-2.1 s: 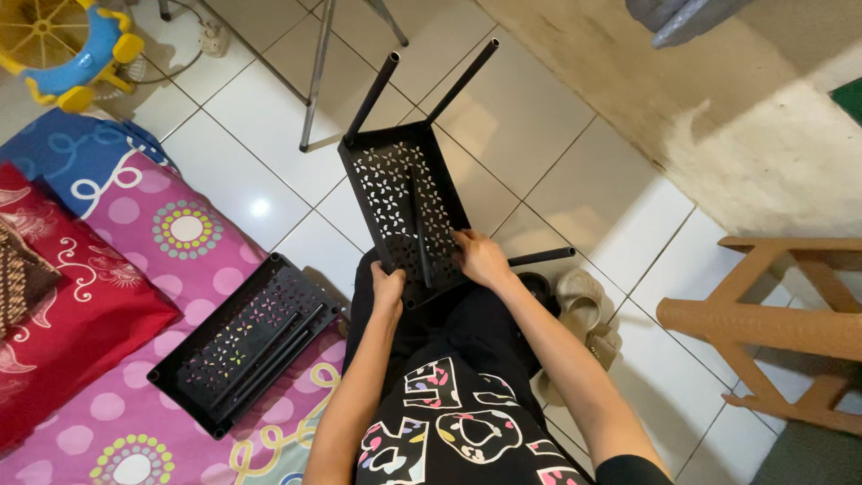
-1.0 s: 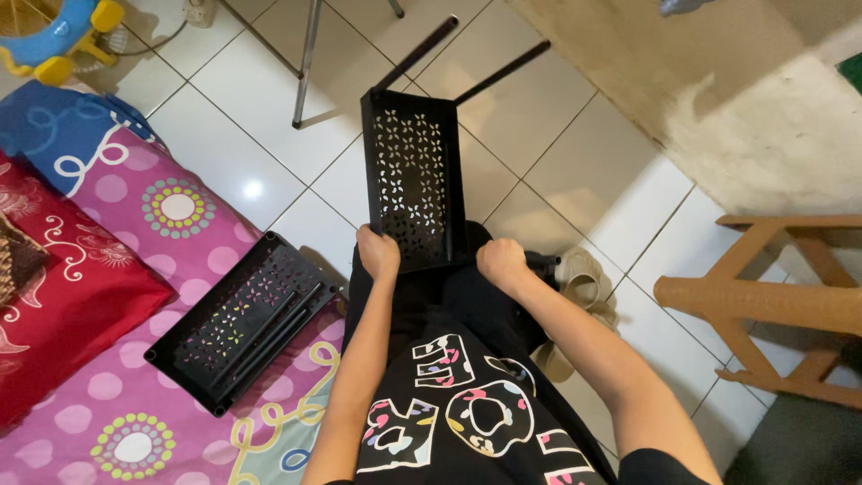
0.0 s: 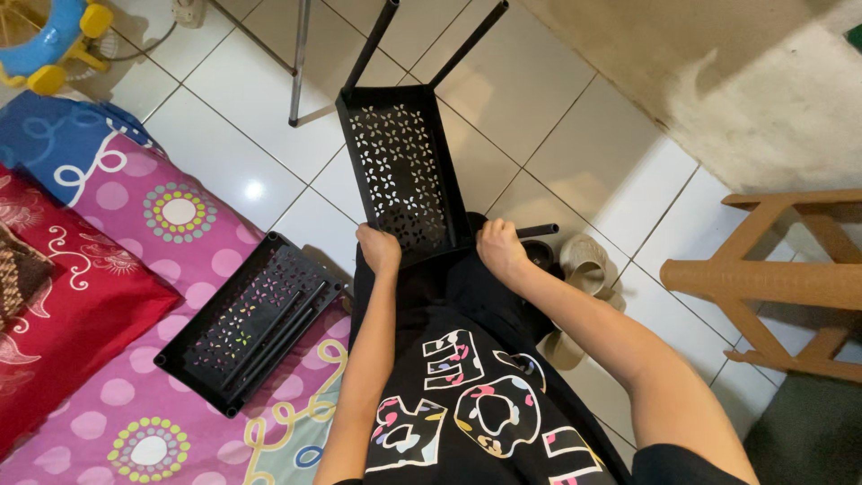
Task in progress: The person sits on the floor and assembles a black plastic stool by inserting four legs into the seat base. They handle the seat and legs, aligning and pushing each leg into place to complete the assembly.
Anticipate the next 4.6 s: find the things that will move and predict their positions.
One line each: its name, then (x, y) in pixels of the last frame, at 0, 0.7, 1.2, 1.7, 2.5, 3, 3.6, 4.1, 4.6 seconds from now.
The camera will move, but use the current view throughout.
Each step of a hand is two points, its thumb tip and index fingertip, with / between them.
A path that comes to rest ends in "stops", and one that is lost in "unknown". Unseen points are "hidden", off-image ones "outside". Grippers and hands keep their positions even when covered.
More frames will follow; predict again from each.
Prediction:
black plastic leg tube: (512, 236) (515, 241) (512, 235) (514, 235) (514, 238) (511, 257) (510, 252) (508, 242) (511, 251)
black plastic leg tube: (469, 44) (474, 46) (469, 41) (487, 50) (481, 46) (513, 71) (501, 63) (482, 43) (511, 59)
black plastic leg tube: (370, 44) (374, 46) (370, 43) (396, 40) (393, 44) (436, 52) (416, 47) (377, 42) (424, 46)
right hand: (490, 241)/(493, 236) (488, 245)/(491, 242) (489, 241)/(490, 238) (490, 242)/(493, 244) (478, 243)/(487, 236) (471, 250)/(483, 254) (472, 252)/(485, 250) (480, 246)/(482, 241) (481, 247)/(484, 251)

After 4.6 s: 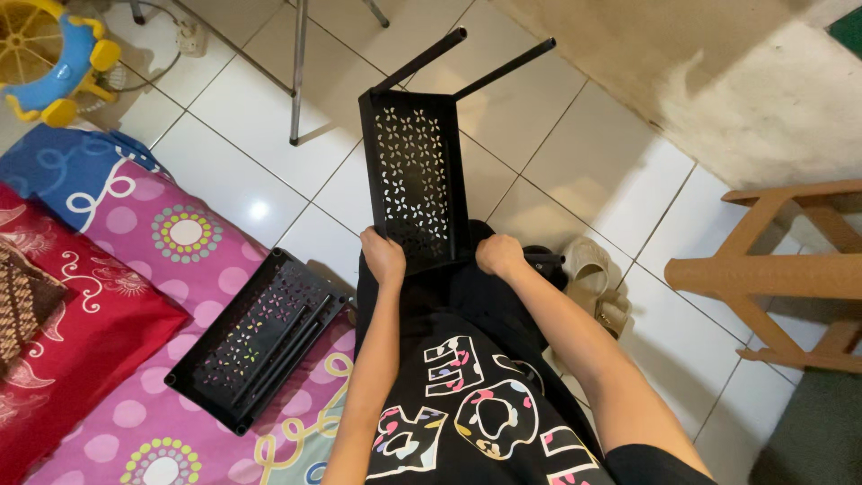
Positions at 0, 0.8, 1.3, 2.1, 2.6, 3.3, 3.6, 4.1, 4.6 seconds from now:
black plastic leg tube: (505, 69) (489, 63) (511, 80) (493, 63) (504, 73) (506, 74) (493, 72) (493, 70) (483, 62)
black plastic leg tube: (419, 62) (405, 62) (437, 70) (400, 63) (417, 67) (423, 65) (407, 68) (408, 66) (392, 63)

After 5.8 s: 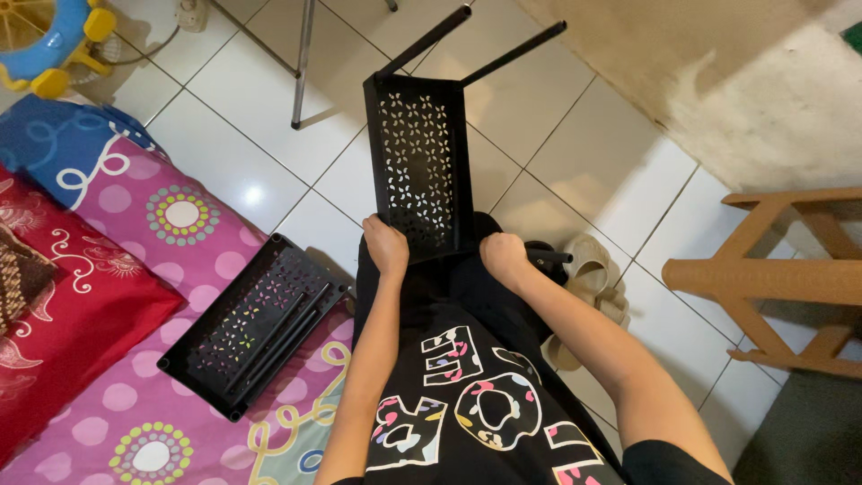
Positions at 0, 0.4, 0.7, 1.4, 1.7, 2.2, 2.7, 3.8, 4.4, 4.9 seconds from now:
black perforated plastic seat tray: (419, 166) (414, 167) (420, 165) (432, 184) (441, 201) (438, 235) (427, 227) (408, 241) (404, 241) (399, 240)
black plastic leg tube: (523, 252) (521, 247) (526, 253) (475, 200) (448, 229) (457, 265) hidden (400, 208) (416, 230) (422, 234)
black plastic leg tube: (513, 54) (504, 52) (521, 55) (537, 81) (563, 117) (575, 181) (550, 216) (556, 237) (563, 232) (560, 250)
black plastic leg tube: (424, 43) (416, 45) (431, 46) (443, 46) (466, 63) (506, 101) (523, 139) (517, 135) (517, 134) (533, 149)
black plastic leg tube: (455, 189) (456, 189) (456, 189) (459, 228) (464, 241) (459, 274) (439, 197) (400, 203) (413, 224) (419, 229)
left hand: (389, 227)/(380, 218) (388, 228)/(379, 220) (389, 228)/(380, 219) (384, 224)/(377, 221) (382, 229)/(378, 224) (374, 224)/(374, 217) (448, 269)/(450, 252) (468, 267)/(470, 256) (469, 261)/(467, 247) (462, 260)/(458, 245)
right hand: (491, 249)/(494, 248) (490, 250)/(492, 244) (488, 248)/(495, 250) (448, 235)/(443, 237) (445, 251)/(426, 239) (498, 251)/(489, 245) (463, 268)/(461, 262) (518, 251)/(522, 246) (513, 233)/(519, 231) (500, 239)/(515, 243)

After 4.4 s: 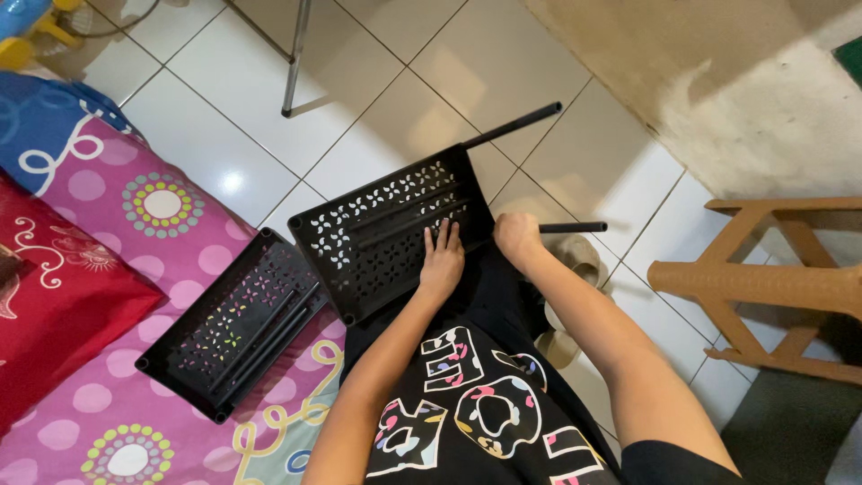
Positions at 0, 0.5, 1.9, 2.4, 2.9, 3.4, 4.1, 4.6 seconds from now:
black plastic leg tube: (552, 228) (548, 246) (545, 234) (542, 223) (548, 240) (544, 234) stops
black plastic leg tube: (512, 127) (527, 142) (516, 132) (500, 124) (520, 138) (511, 132) (509, 130) (503, 128)

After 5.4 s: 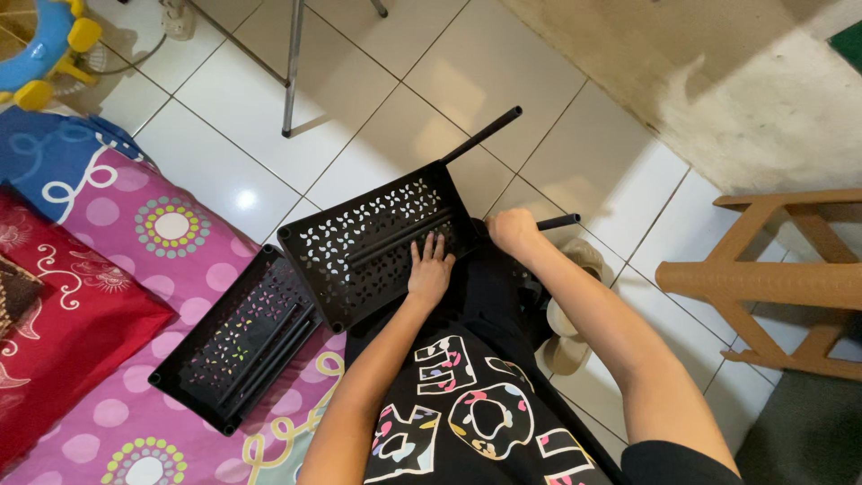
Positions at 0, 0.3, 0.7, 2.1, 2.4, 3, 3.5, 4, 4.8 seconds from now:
black perforated plastic seat tray: (379, 244) (377, 241) (377, 249) (383, 252) (385, 260) (394, 280) (393, 280) (389, 275) (387, 277)
black plastic leg tube: (401, 241) (401, 240) (390, 252) (406, 258) hidden hidden hidden hidden hidden
black plastic leg tube: (533, 226) (547, 226) (434, 226) (405, 250) hidden hidden hidden hidden hidden
black plastic leg tube: (481, 136) (481, 134) (492, 145) (478, 147) (498, 164) (506, 185) (514, 182) (510, 183) (512, 196)
black plastic leg tube: (399, 234) (399, 234) (387, 245) (407, 265) hidden hidden hidden hidden hidden
left hand: (448, 264)/(447, 260) (446, 264)/(447, 259) (446, 273)/(448, 260) (459, 283)/(456, 268) (439, 204)/(422, 177) (423, 208)/(423, 210) stops
right hand: (496, 233)/(499, 228) (503, 228)/(520, 243) (418, 241)/(408, 228) (474, 237)/(474, 214) (478, 245)/(479, 221) (461, 212)/(460, 203) (481, 195)/(484, 193) (474, 195)/(474, 198) (475, 196)/(476, 199)

